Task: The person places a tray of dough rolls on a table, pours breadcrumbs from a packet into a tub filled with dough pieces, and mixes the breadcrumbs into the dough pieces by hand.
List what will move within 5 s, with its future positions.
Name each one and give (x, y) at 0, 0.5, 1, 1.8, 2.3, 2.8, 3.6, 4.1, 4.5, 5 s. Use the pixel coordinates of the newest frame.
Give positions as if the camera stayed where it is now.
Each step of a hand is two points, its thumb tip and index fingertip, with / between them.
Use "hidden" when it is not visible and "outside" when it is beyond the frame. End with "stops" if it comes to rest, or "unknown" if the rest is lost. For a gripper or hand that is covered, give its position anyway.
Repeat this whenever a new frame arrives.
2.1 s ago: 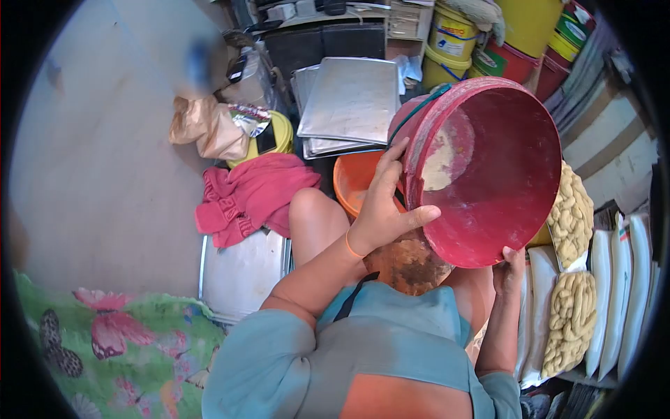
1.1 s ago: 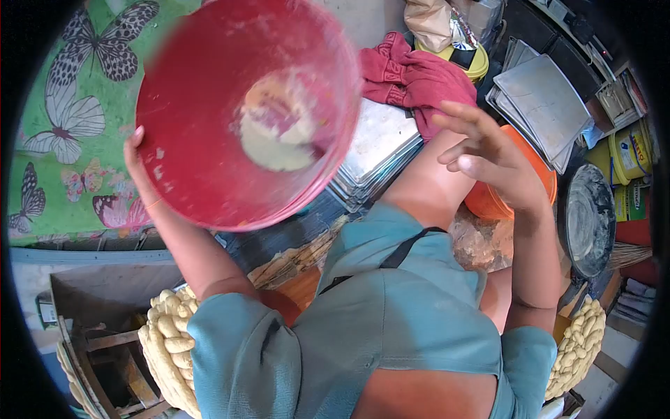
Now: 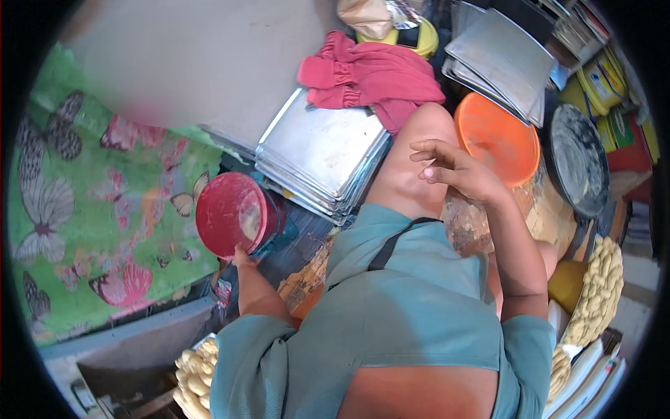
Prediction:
red plastic bucket: (239, 216) (307, 242) hidden hidden hidden hidden hidden hidden hidden hidden
yellow and clear breadcrumb packet: (433, 355) (433, 355) (433, 355) (411, 346) (438, 344) (530, 310) (548, 292) stops
left hand: (237, 244)/(235, 256) (408, 134)/(397, 96) (540, 331)/(549, 331) (526, 327)/(530, 321) (530, 328)/(533, 323) (538, 311)/(540, 307) (532, 326)/(534, 323) (544, 320)/(549, 320) (450, 263)/(445, 259) (413, 255)/(405, 262)
right hand: (428, 176)/(414, 150) (550, 241)/(553, 211) (521, 358)/(524, 356) (408, 361)/(408, 364) (448, 356)/(446, 355) (542, 326)/(542, 324) (461, 395)/(467, 413) (433, 373)/(448, 382) (433, 332)/(431, 322) (424, 310)/(423, 308)

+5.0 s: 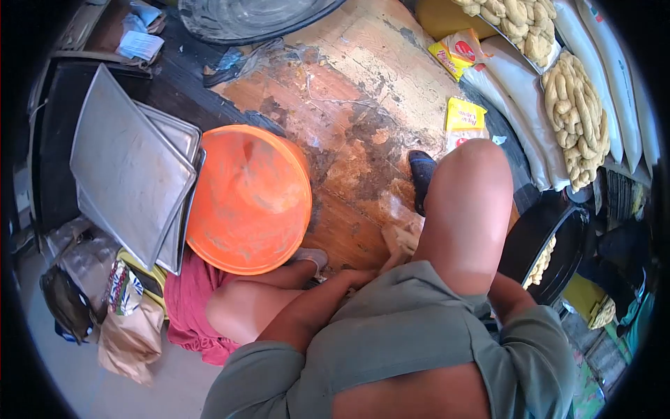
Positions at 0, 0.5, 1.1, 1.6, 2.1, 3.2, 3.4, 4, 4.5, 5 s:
large black tub of dough pieces: (542, 251) (542, 251) (542, 263) (537, 257) (537, 258) (528, 254) (521, 248) (507, 234) (520, 246) (522, 246)
left hand: (380, 286)/(385, 283) (363, 289)/(362, 284) (509, 281)/(512, 258) (503, 250)/(500, 240) (498, 243)/(494, 233) (495, 246)/(491, 236) (497, 251)/(492, 241) (481, 255)/(477, 243) (486, 243)/(481, 233) (485, 241)/(478, 227)
right hand: (439, 265)/(437, 253) (420, 284)/(420, 271) (529, 264)/(542, 262) (526, 271)/(527, 267) (525, 272)/(526, 269) (510, 267)/(510, 264) (499, 264)/(500, 262) (500, 296)/(509, 305) (496, 252)/(507, 246) (484, 256)/(495, 249)

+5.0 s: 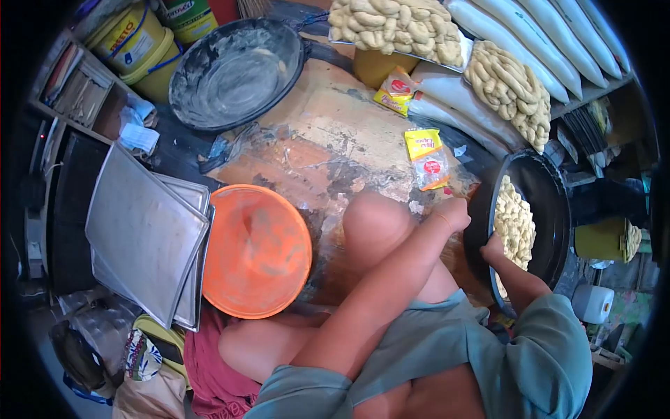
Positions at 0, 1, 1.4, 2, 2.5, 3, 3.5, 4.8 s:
large black tub of dough pieces: (521, 230) (488, 230) (482, 229) (482, 226) (483, 227) (490, 227) (478, 221) (498, 180)
left hand: (469, 220)/(459, 213) (447, 195)/(433, 185) (444, 194)/(436, 192) (430, 193)/(421, 196) (433, 183)/(420, 192) (458, 187)/(442, 177) (436, 221)/(429, 201) (318, 248)/(304, 217)
right hand: (484, 246)/(492, 236) (531, 275)/(546, 274) (530, 288)/(530, 300) (534, 276)/(535, 284) (533, 278)/(534, 285) (537, 278)/(537, 289) (537, 278)/(537, 287) (289, 129)/(283, 113)

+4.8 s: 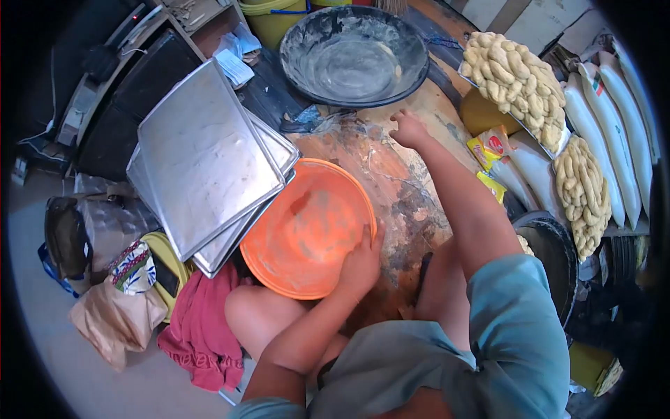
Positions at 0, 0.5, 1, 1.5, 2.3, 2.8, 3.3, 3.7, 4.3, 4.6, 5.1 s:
yellow and clear breadcrumb packet: (489, 147) (489, 147) (489, 147) (486, 148) (485, 148) (484, 146) (479, 174) (519, 217) (553, 364) (552, 363) (560, 350)
empty flour-dusted black basin: (354, 57) (354, 64) (391, 126) (403, 126) stops
left hand: (374, 257)/(377, 223) (372, 256)/(381, 225) (378, 255)/(383, 223) (383, 252)/(387, 222) (381, 254)/(383, 226) (380, 253)/(384, 226) (381, 254)/(386, 226) (401, 259)/(403, 229) (533, 390)/(537, 351) (531, 396)/(536, 367) (542, 379)/(548, 354)
right hand: (393, 134)/(393, 117) (372, 113)/(368, 108) (431, 185)/(426, 179) (494, 152)/(503, 148) (488, 159)/(489, 156) (496, 151)/(498, 150) (487, 180)/(486, 180) (547, 215)/(544, 205) (592, 380)/(590, 369) (587, 368)/(589, 353) (574, 367)/(575, 337)

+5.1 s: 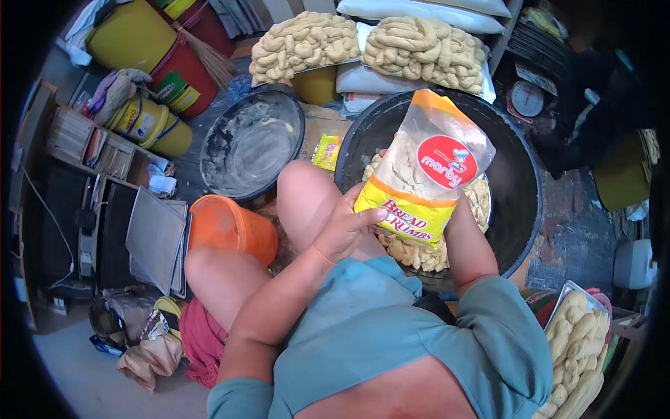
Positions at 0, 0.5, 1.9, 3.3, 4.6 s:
yellow and clear breadcrumb packet: (427, 171) (432, 154) (396, 193) (490, 183) (500, 200)
left hand: (385, 212)/(387, 185) (395, 186)/(394, 159) (367, 131)/(369, 135) (393, 145)/(395, 142) (377, 159)/(381, 159)
right hand: (442, 162)/(398, 139) (448, 200)/(431, 161) (427, 236)/(418, 187) (509, 209)/(519, 193) (509, 220)/(523, 200)

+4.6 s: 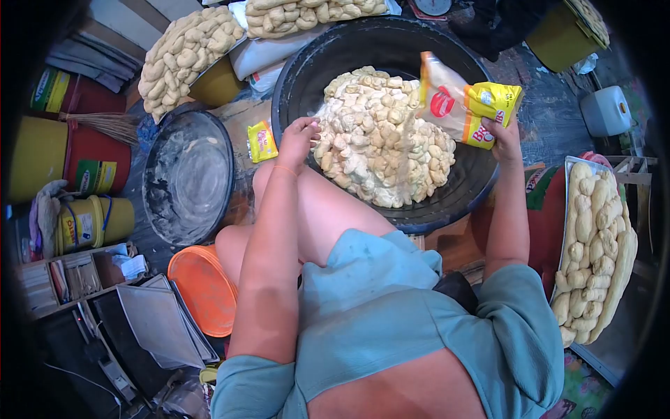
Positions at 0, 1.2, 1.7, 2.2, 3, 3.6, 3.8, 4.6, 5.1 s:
yellow and clear breadcrumb packet: (466, 105) (501, 127) (437, 118) (384, 103) (340, 129) (329, 119) (302, 101) (244, 92) (265, 83)
left hand: (315, 123)/(319, 121) (314, 123)/(318, 121) (318, 122)/(322, 125) (339, 99)/(345, 127) (340, 111)/(345, 123) (312, 103)/(319, 113) (271, 113)/(271, 111) (265, 122)/(254, 116) (263, 126)/(260, 121)
right hand: (485, 121)/(489, 95) (523, 140)/(521, 120) (474, 127)/(462, 102) (423, 109)/(405, 93) (377, 141)/(371, 125) (343, 107)/(340, 107) (308, 77)/(309, 81) (240, 68)/(240, 66) (263, 126)/(258, 120)

